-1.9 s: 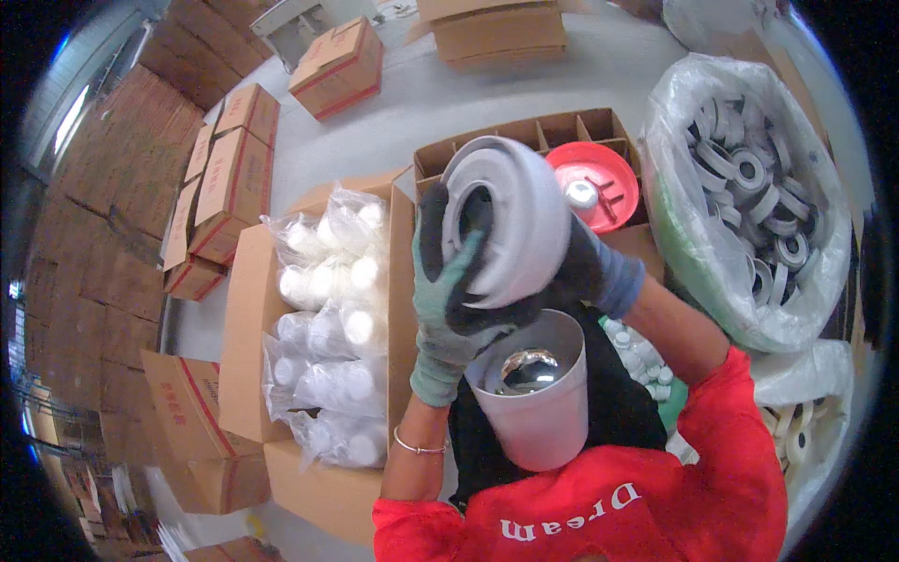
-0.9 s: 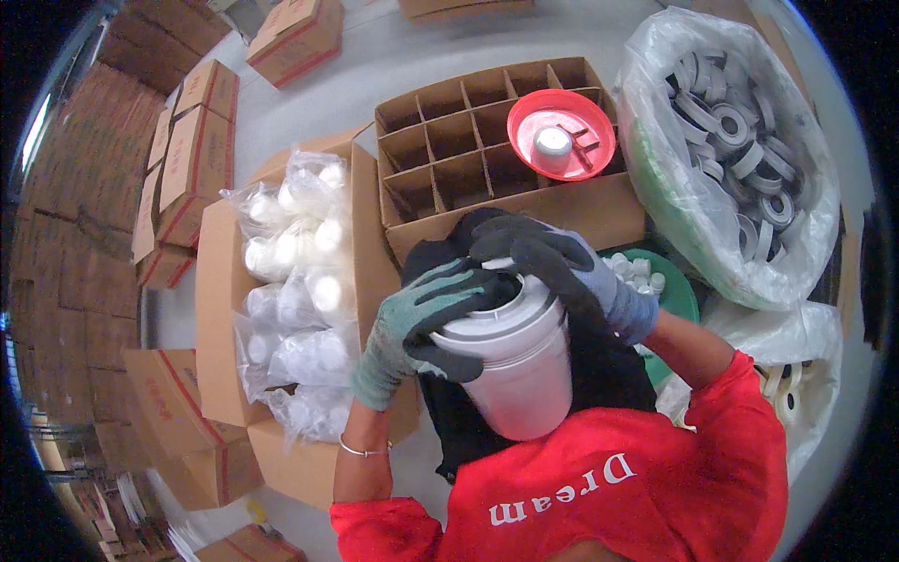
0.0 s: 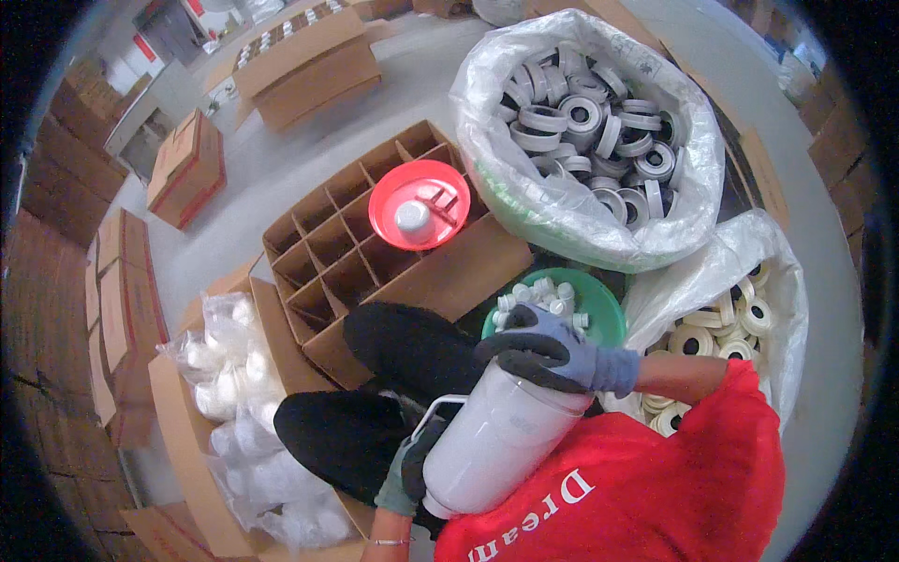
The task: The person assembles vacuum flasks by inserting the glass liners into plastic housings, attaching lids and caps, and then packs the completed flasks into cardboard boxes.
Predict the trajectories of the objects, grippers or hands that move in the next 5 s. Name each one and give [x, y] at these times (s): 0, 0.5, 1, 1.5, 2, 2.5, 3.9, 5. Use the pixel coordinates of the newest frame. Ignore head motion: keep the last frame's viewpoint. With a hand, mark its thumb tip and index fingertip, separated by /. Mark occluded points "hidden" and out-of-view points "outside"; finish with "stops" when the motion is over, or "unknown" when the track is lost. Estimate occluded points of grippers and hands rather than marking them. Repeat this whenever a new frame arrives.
white vacuum flask body: [499, 433] [462, 380] [457, 378] [473, 401] [467, 401] [359, 423] [264, 351] [449, 466]
grey round flask base: [545, 368] [505, 311] [510, 305] [517, 319] [490, 320] [284, 397] [175, 365] [486, 449]
white flask cup cap: [412, 216] [412, 216] [412, 216] [412, 216] [412, 216] [402, 215] [376, 320] hidden
left hand: [428, 435]/[439, 423] [385, 426]/[382, 404] [388, 420]/[385, 393] [395, 427]/[391, 404] [397, 438]/[392, 421] [342, 472]/[315, 454] [329, 384]/[285, 372] [409, 432]/[414, 412]
right hand: [503, 374]/[491, 357] [479, 295]/[445, 294] [490, 305]/[461, 283] [482, 301]/[458, 280] [450, 341]/[425, 323] [395, 238]/[376, 217] [393, 331]/[369, 292] [500, 409]/[455, 425]

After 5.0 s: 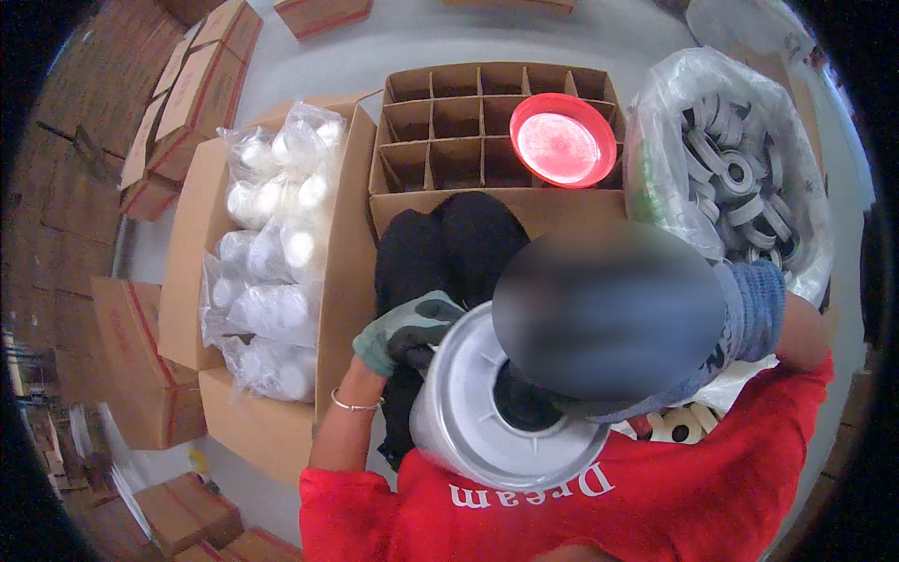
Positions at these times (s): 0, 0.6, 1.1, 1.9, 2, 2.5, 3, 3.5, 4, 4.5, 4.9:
white vacuum flask body: [471, 407] [463, 399] [430, 445] [467, 404] [474, 401] [468, 423] [437, 436] [434, 441] [407, 404] [450, 388] [446, 378]
grey round flask base: [506, 407] [471, 342] [472, 445] [509, 349] [510, 352] [516, 395] [475, 414] [464, 423] [458, 369] hidden hidden
white flask cup cap: hidden hidden hidden hidden hidden hidden hidden hidden hidden [379, 305] [399, 265]
red two-pronged wrench: hidden [523, 242] [535, 279] [550, 330] [556, 330] [569, 380] [570, 424] [469, 343] [520, 354] [580, 142] [580, 142]
left hand: [444, 347]/[461, 331] [392, 406]/[401, 386] [396, 374]/[408, 360] [442, 457]/[428, 409] [408, 454]/[399, 408] [395, 446]/[399, 413] [364, 420]/[372, 407] [365, 412]/[378, 395] [329, 404]/[331, 381] [445, 471]/[480, 436] [405, 194]/[405, 179]
right hand: [593, 394]/[546, 386] [554, 336]/[527, 316] [550, 441]/[483, 440] [530, 341]/[517, 341] [517, 330]/[521, 358] [555, 365]/[541, 367] [556, 408]/[520, 400] [536, 421]/[505, 416] [512, 332]/[480, 308] [554, 207]/[558, 196] [522, 282]/[528, 274]

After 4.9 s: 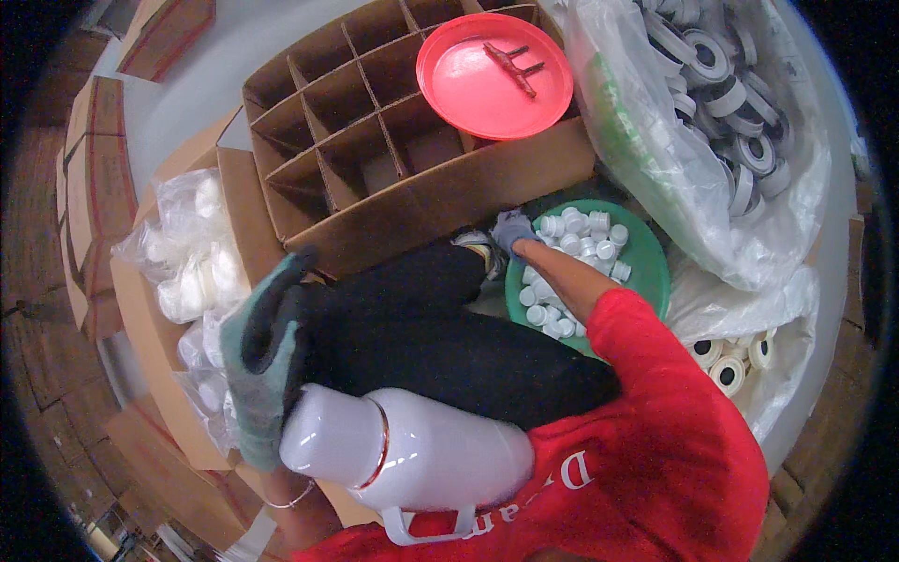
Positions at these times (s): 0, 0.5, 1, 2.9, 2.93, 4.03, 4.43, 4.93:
white vacuum flask body: [447, 452] [447, 452] [447, 452] [481, 412] [474, 436] [256, 395] stops
white flask cup cap: [332, 436] [332, 436] [332, 436] [369, 392] [346, 486] hidden hidden hidden
clear plastic bag: hidden [498, 253] [488, 241] [465, 376] [461, 391] [256, 393] stops
cardboard box of white and cream flasks: [190, 302] [190, 302] [190, 302] [190, 302] [190, 302] [224, 383] [205, 377] [216, 349]
left hand: [300, 311]/[295, 265] [321, 283]/[331, 257] [369, 246]/[358, 193] [422, 483]/[390, 457] [427, 470]/[388, 445] [295, 509]/[294, 512] [274, 527]/[272, 495] [231, 452]/[226, 462]
right hand: [497, 232]/[501, 221] [507, 262]/[507, 272] [401, 153]/[398, 158] [582, 421]/[567, 419] [583, 421]/[568, 418] [245, 108]/[241, 100] [223, 96]/[223, 112] [242, 185]/[232, 158]

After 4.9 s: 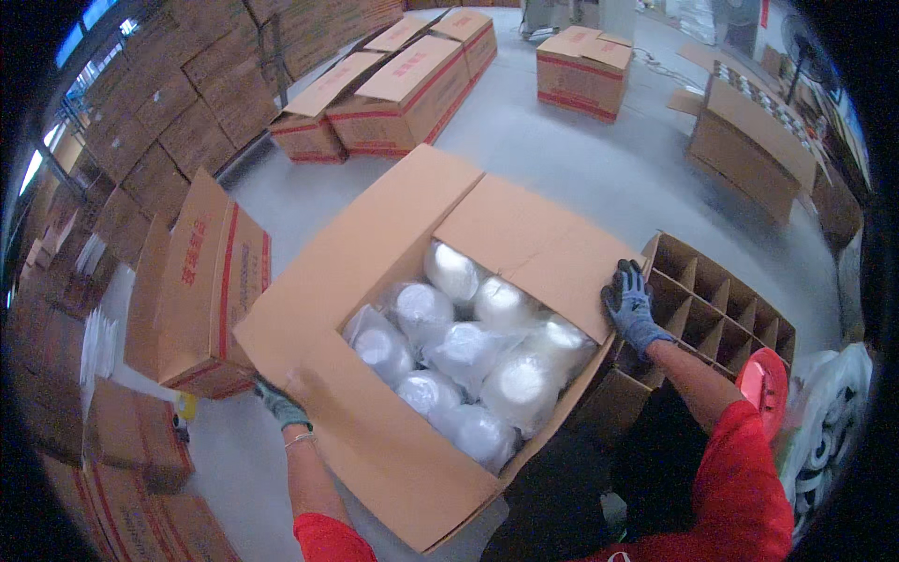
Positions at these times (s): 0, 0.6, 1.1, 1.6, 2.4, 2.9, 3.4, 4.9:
cardboard box of white and cream flasks: [449, 344] [466, 352] [455, 353] [475, 358] [456, 387] [477, 355] [496, 354] [459, 419]
cardboard box of bagged flask housings: [583, 73] [583, 73] [583, 73] [583, 73] [583, 73] [583, 73] [583, 73] [617, 186]
left hand: [274, 375]/[255, 370] [360, 444]/[327, 427] [356, 433]/[323, 420] [371, 429]/[331, 421] [372, 456]/[345, 437] [376, 465]/[353, 442] [347, 465]/[364, 465] outside
right hand: [607, 290]/[620, 267] [600, 320]/[621, 298] [574, 295]/[594, 277] [600, 405]/[571, 403] [489, 435]/[492, 391] [460, 380]/[459, 338] [453, 377]/[470, 340] [521, 182]/[513, 166]

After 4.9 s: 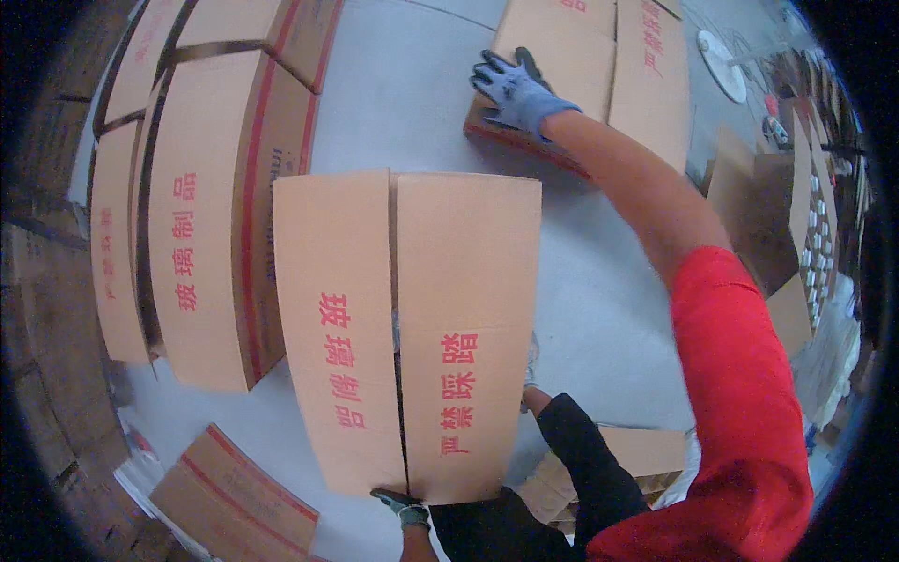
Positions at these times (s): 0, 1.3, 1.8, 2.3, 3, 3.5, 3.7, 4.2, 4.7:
cardboard box of white and cream flasks: [405, 334] [362, 168] stops
cardboard box of bagged flask housings: [590, 81] [593, 115] [580, 117] [605, 119] [600, 188] [633, 194] [639, 199] [591, 240] [569, 364]
left hand: [389, 496]/[385, 476] [255, 351]/[263, 333] [556, 340]/[546, 311] [601, 190]/[573, 163] [577, 260]/[579, 245] [448, 275]/[437, 240] [492, 323]/[458, 285] [469, 359]/[462, 369] [435, 494]/[451, 492]
right hand: [487, 110]/[477, 81] [590, 293]/[603, 274] [658, 210]/[661, 168] [647, 212]/[648, 208] [619, 363]/[616, 352] [711, 372]/[712, 349] [701, 366]/[720, 331] [640, 407]/[637, 403] [480, 504]/[484, 494]

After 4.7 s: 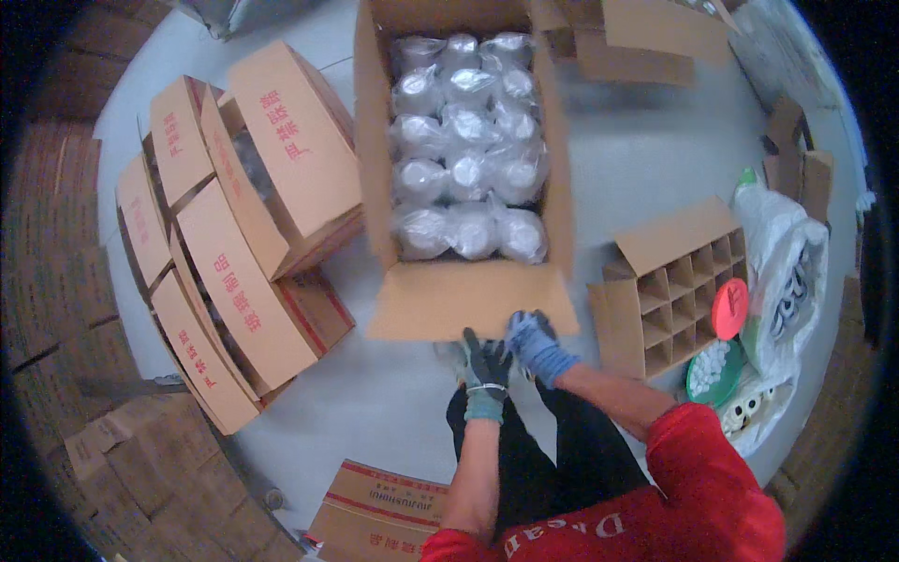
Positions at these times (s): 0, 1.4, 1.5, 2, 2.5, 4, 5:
cardboard box of bagged flask housings: [466, 157] [460, 369] [468, 379] [432, 423] [432, 423] [432, 423] hidden
red-striped cardboard box of flasks: [379, 513] [379, 513] [379, 513] [379, 513] [399, 503] [311, 454] hidden
left hand: [459, 340]/[477, 334] [397, 460]/[392, 453] [393, 463]/[377, 457] outside outside outside outside
right hand: [521, 340]/[520, 329] [573, 396]/[568, 386] [570, 398]/[567, 389] [500, 487]/[485, 478] outside [383, 540]/[379, 524] outside

